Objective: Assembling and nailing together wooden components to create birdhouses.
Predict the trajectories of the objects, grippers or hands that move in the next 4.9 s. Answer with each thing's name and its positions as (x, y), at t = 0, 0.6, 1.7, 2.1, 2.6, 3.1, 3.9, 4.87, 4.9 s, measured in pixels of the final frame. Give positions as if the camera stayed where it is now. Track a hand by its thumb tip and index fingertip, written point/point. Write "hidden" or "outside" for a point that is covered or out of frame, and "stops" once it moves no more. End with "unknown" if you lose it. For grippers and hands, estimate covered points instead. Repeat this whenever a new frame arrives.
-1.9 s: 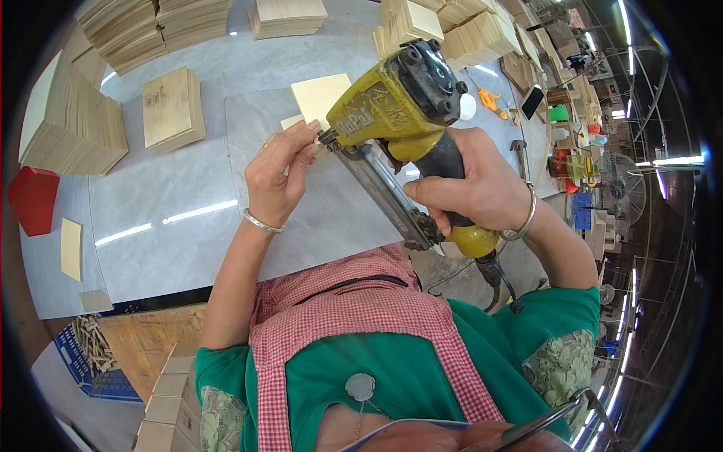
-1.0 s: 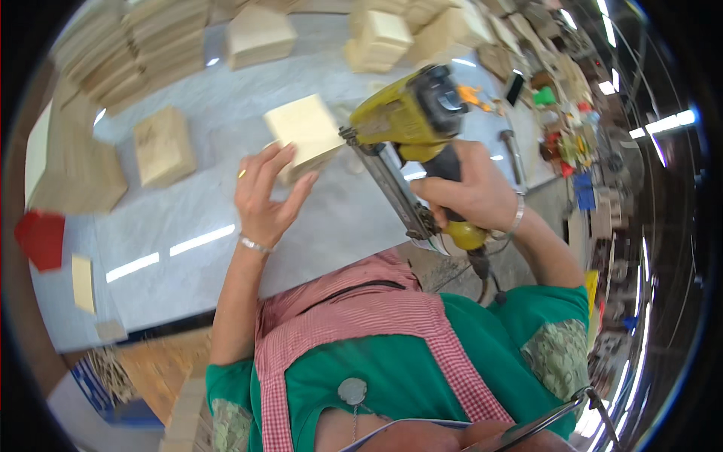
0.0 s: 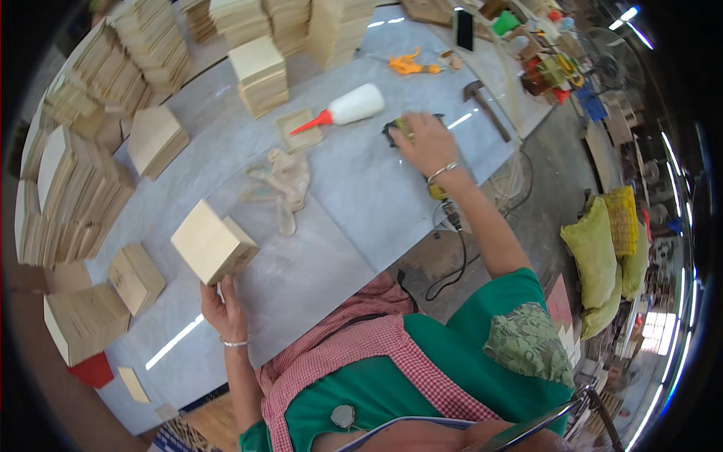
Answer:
yellow pneumatic nail gun: (411, 138) (406, 162) stops
three-sided wooden frame: (215, 243) (245, 275) (246, 281) stops
white glue bottle with red nozzle: (351, 106) (353, 116) (256, 228) (230, 252) (204, 268) (194, 274) (185, 235) (193, 275) (193, 276)
left hand: (223, 277)/(218, 269) (244, 292)/(240, 270) (231, 307)/(214, 292) (236, 300)/(219, 288) (229, 300)/(220, 289) stops
right hand: (391, 135)/(405, 117) (366, 115)/(371, 89) (306, 148)/(266, 176) (274, 188)/(270, 148) (249, 215)/(247, 160) (242, 223)/(242, 166) (228, 176)/(231, 132) (241, 218)/(240, 164) (241, 219)/(240, 165)

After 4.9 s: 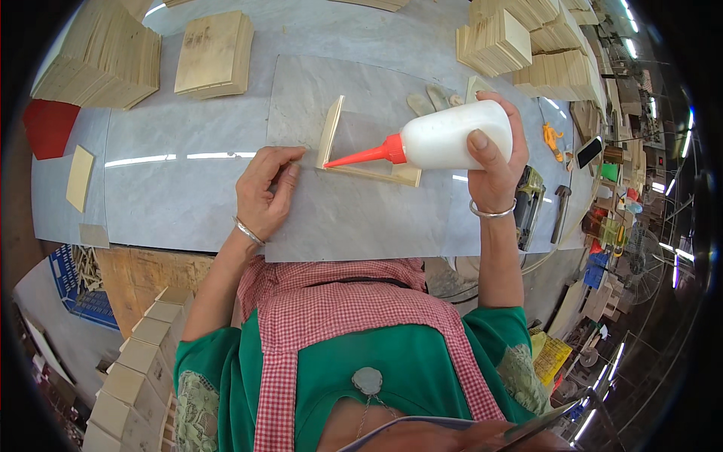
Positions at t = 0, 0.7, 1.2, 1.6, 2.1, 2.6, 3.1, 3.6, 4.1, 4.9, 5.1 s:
white glue bottle with red nozzle: (447, 138) (479, 159) (507, 180) (509, 180) (513, 150) (517, 132) (527, 169) (509, 187) (492, 190) (498, 200) (490, 211)
off-white work glove used as a rag: (435, 101) (435, 101) (435, 101) (435, 101) (435, 101) (435, 101) (435, 101) (446, 108) (514, 149) (489, 164) (482, 160)
left hand: (292, 166)/(299, 151) (288, 165)/(296, 151) (285, 163)/(293, 151) (283, 163)/(291, 151) (281, 166)/(289, 153) (279, 166)/(288, 155) (417, 114)/(459, 98) (457, 99)/(472, 93) (522, 148)/(540, 141) (501, 188)/(518, 149) (487, 179)/(511, 163)
right hand: (472, 134)/(485, 94) (502, 157)/(516, 122) (527, 181)/(540, 149) (531, 180)/(541, 151) (535, 148)/(545, 125) (544, 129)/(542, 113) (557, 179)/(538, 159) (534, 197)/(517, 175) (517, 196)/(500, 178) (478, 210)/(507, 178) (482, 228)/(492, 182)

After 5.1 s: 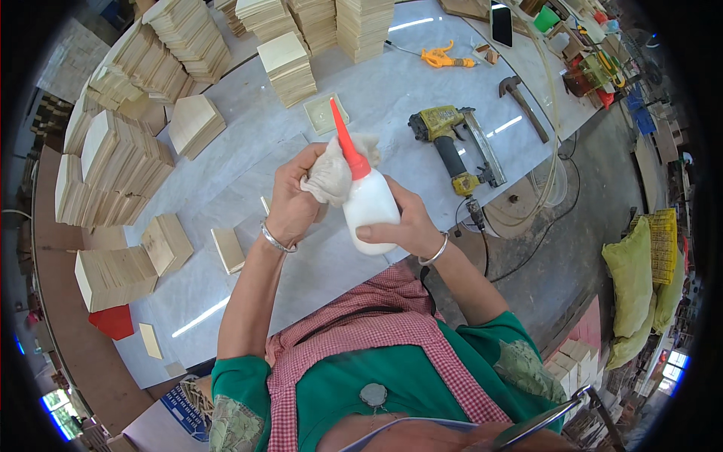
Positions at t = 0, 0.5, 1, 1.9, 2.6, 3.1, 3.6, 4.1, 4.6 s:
white glue bottle with red nozzle: (368, 206) (363, 195) (363, 206) (385, 248) (372, 245) (374, 218) (383, 113) (375, 101) (384, 93)
off-white work glove used as a rag: (332, 172) (330, 186) (348, 182) (339, 212) (319, 169) (293, 141) (286, 134) (282, 159) (282, 159)
left hand: (335, 188)/(345, 153) (339, 183)/(336, 146) (354, 198)/(349, 158) (346, 231)/(372, 198) (304, 155)/(316, 155) (284, 154)/(295, 130) (283, 143)/(285, 127) (252, 163)/(244, 130) (195, 144)/(184, 149)
right hand: (358, 232)/(359, 177) (350, 228)/(365, 170) (354, 221)/(377, 173) (386, 274)/(362, 209) (378, 281)/(352, 222) (381, 246)/(348, 203) (395, 135)/(375, 101) (366, 109)/(345, 89) (259, 159)/(245, 125)

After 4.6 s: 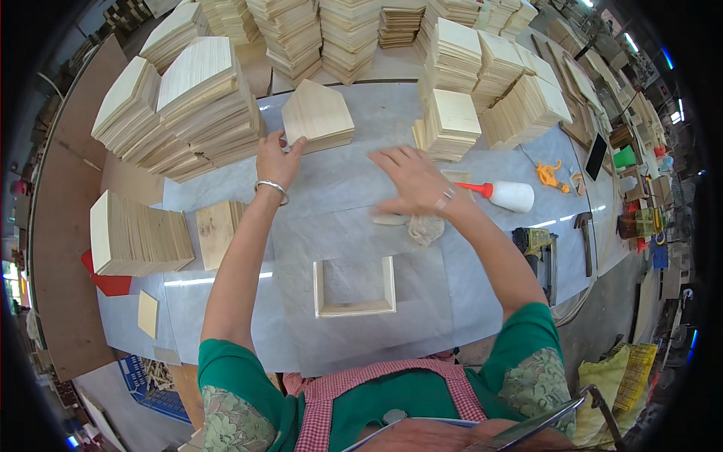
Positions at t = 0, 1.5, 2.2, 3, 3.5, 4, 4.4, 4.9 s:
house-shaped wooden panel: (316, 112) (351, 260) (352, 258) (354, 268) (354, 269) (356, 261) stops
left hand: (302, 140)/(282, 135) (299, 284)/(296, 281) (320, 302)/(306, 275) (324, 304)/(310, 286) (321, 299)/(312, 284) (325, 295)/(316, 281) (324, 294)/(314, 280) (327, 300)/(319, 282)
right hand: (378, 201)/(378, 158) (407, 273)/(407, 265) (395, 267)/(395, 253) (392, 269)/(396, 253) (398, 294)/(400, 284) (403, 284)/(407, 281) (404, 285)/(403, 281) (409, 288)/(409, 280)

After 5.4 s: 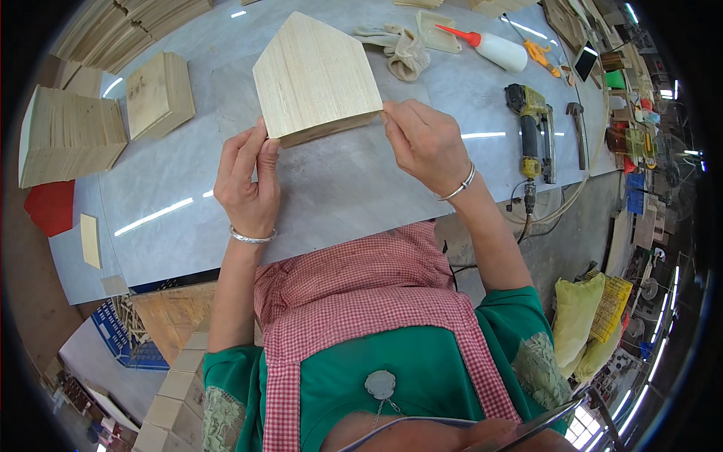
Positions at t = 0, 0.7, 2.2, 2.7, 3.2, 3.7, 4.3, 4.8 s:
yellow pneumatic nail gun: (532, 128) (532, 128) (532, 125) (540, 142) (474, 133) (463, 133) (415, 135) (367, 141)
left hand: (273, 140)/(265, 119) (284, 139)/(272, 112) (276, 130)/(273, 111) (288, 129)/(282, 110) (293, 128)/(286, 109) (291, 129)/(286, 109) (296, 130)/(288, 110) (279, 145)/(286, 110)
right hand: (388, 119)/(387, 108) (390, 119)/(391, 112) (515, 148)/(541, 128) (522, 162)/(522, 157) (456, 170)/(464, 173) (447, 176)/(460, 178) (409, 183)/(427, 187) (382, 195)/(405, 189)

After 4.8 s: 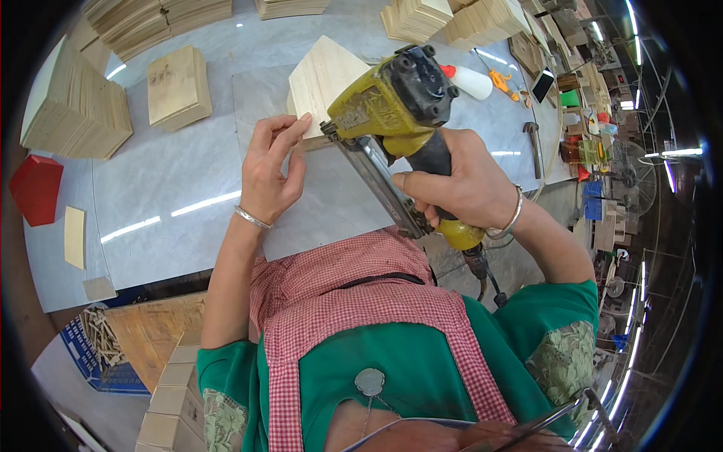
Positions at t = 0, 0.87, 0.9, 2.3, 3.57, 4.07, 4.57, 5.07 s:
yellow pneumatic nail gun: (409, 138) (384, 135) (385, 135) hidden (418, 163) (404, 163) (385, 160) (380, 168)
three-sided wooden frame: (316, 142) (316, 142) (316, 142) (324, 159) (303, 163) stops
house-shaped wooden panel: (323, 81) (323, 81) (323, 81) (298, 114) stops
left hand: (294, 149)/(309, 118) (281, 159)/(306, 115) (281, 158)/(306, 116) (291, 158)/(289, 143) (290, 159)/(292, 143) (293, 161)/(294, 143) (295, 159)/(297, 140) (275, 172)/(294, 141)
right hand: (406, 181)/(416, 180) (399, 173)/(400, 160) (400, 176)/(401, 163) unknown

